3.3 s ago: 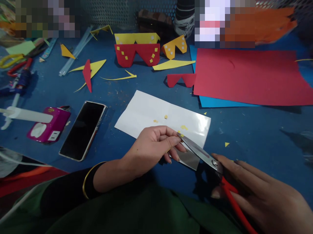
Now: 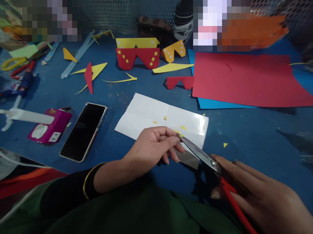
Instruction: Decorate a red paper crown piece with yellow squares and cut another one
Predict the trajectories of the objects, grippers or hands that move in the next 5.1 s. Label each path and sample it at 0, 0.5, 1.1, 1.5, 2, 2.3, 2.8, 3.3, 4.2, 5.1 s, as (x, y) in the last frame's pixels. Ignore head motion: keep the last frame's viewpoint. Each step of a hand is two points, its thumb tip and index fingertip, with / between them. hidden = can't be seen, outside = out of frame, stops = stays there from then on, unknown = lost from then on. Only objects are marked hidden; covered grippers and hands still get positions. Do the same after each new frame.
scissors with red and yellow handles: (218, 168) (225, 166) (222, 165) (218, 167) (217, 168) (218, 168) (218, 168) (218, 169) (220, 166) (219, 169)
left hand: (181, 136)/(180, 143) (178, 134)/(181, 137) (179, 134)/(177, 136) (178, 136)/(177, 138) (180, 137)/(177, 138) (181, 136)/(179, 139) (180, 137)/(181, 144) (180, 137)/(181, 144) (180, 136)/(178, 136) (178, 139)/(177, 139)
right hand: (218, 184)/(208, 161) (219, 181)/(215, 156) (215, 187)/(212, 156) (216, 185)/(210, 158) (216, 186)/(209, 160) (215, 184)/(209, 160) (219, 186)/(210, 161) (218, 186)/(211, 162) (215, 186)/(212, 157) (216, 185)/(208, 160)

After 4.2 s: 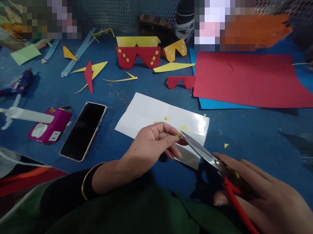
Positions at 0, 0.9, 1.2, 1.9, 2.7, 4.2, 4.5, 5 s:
small yellow paper strip: (179, 135) (179, 136) (180, 137) (177, 141) (180, 136) stops
left hand: (181, 136)/(179, 136) (179, 139)/(177, 139) (181, 139)/(177, 139) (176, 128)/(181, 139) (182, 139)/(182, 144) (181, 139)/(177, 139) stops
right hand: (215, 187)/(212, 157) (216, 186)/(208, 160) (219, 186)/(211, 161) stops

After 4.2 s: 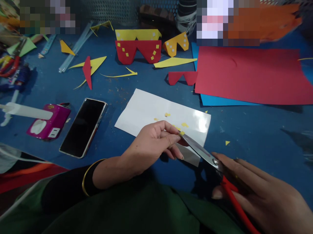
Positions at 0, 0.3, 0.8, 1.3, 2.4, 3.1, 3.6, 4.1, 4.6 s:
scissors with red and yellow handles: (220, 166) (219, 167) (220, 167) (222, 166) (221, 166) (221, 168) (221, 168) (227, 164) (225, 165)
right hand: (221, 181)/(210, 157) (220, 180)/(210, 158) (221, 182)/(212, 160) (225, 178)/(214, 160) (216, 184)/(212, 156) (220, 182)/(211, 159) (220, 182)/(211, 160) (218, 181)/(214, 159) (219, 185)/(214, 157)

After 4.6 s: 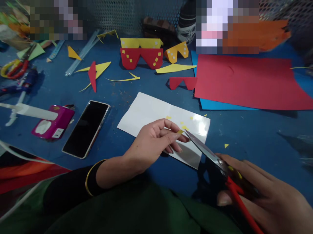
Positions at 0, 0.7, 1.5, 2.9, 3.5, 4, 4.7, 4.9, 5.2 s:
scissors with red and yellow handles: (224, 167) (222, 168) (223, 169) (221, 170) (235, 159) (235, 150) (233, 149) stops
small yellow paper strip: (180, 132) (183, 135) (181, 136) (184, 136) (176, 124) hidden hidden hidden hidden
left hand: (180, 132)/(178, 133) (182, 137)/(181, 136) (183, 137)/(183, 138) (184, 137)/(184, 141) (180, 123)/(178, 128) (176, 122)/(181, 124) (171, 132)/(171, 132) (170, 130)/(171, 132) (170, 130)/(171, 131)
right hand: (219, 187)/(214, 159) (221, 184)/(213, 161) (217, 190)/(212, 162) (220, 182)/(211, 161) (222, 176)/(222, 154) (223, 158)/(227, 143) stops

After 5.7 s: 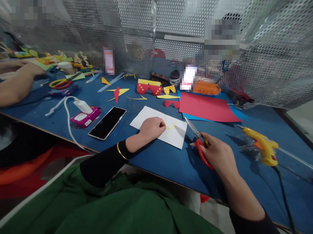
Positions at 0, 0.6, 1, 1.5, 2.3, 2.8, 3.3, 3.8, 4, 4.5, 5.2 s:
scissors with red and yellow handles: (200, 136) (200, 137) (201, 136) (199, 136) (199, 138) (199, 138) (202, 136) (201, 136) (201, 136) (199, 134) (179, 120)
left hand: (162, 127)/(164, 130) (163, 126)/(163, 130) (162, 124)/(163, 127) (164, 128)/(164, 131) (164, 127)/(164, 130) (165, 128)/(164, 130) (164, 128)/(165, 131) (173, 124)/(174, 127) (169, 123)/(173, 125) (176, 117)/(177, 125) (181, 122)/(180, 128)
right hand: (194, 139)/(198, 136) (193, 140)/(196, 136) (193, 139)/(198, 137) (194, 139)/(197, 137) (194, 141)/(197, 139) (194, 141)/(197, 139) (198, 140)/(204, 134) (196, 140)/(201, 136) (196, 140)/(201, 136) (195, 138)/(201, 131) (177, 134)/(184, 120)

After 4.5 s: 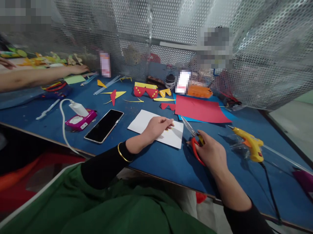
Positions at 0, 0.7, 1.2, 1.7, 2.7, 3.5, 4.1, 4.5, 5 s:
scissors with red and yellow handles: (194, 135) (176, 122) (200, 119) stops
left hand: (173, 119)/(174, 126) (177, 123)/(176, 129) (153, 120)/(156, 116) (160, 145)/(162, 137) (161, 149)/(162, 136) (161, 148)/(163, 136) stops
right hand: (191, 138)/(196, 132) (174, 135)/(181, 122) (197, 123)/(206, 119) (178, 139)/(175, 133) (172, 136)/(170, 128) (167, 144)/(167, 135) (168, 143)/(167, 137) (167, 142)/(167, 133) (165, 140)/(166, 132)

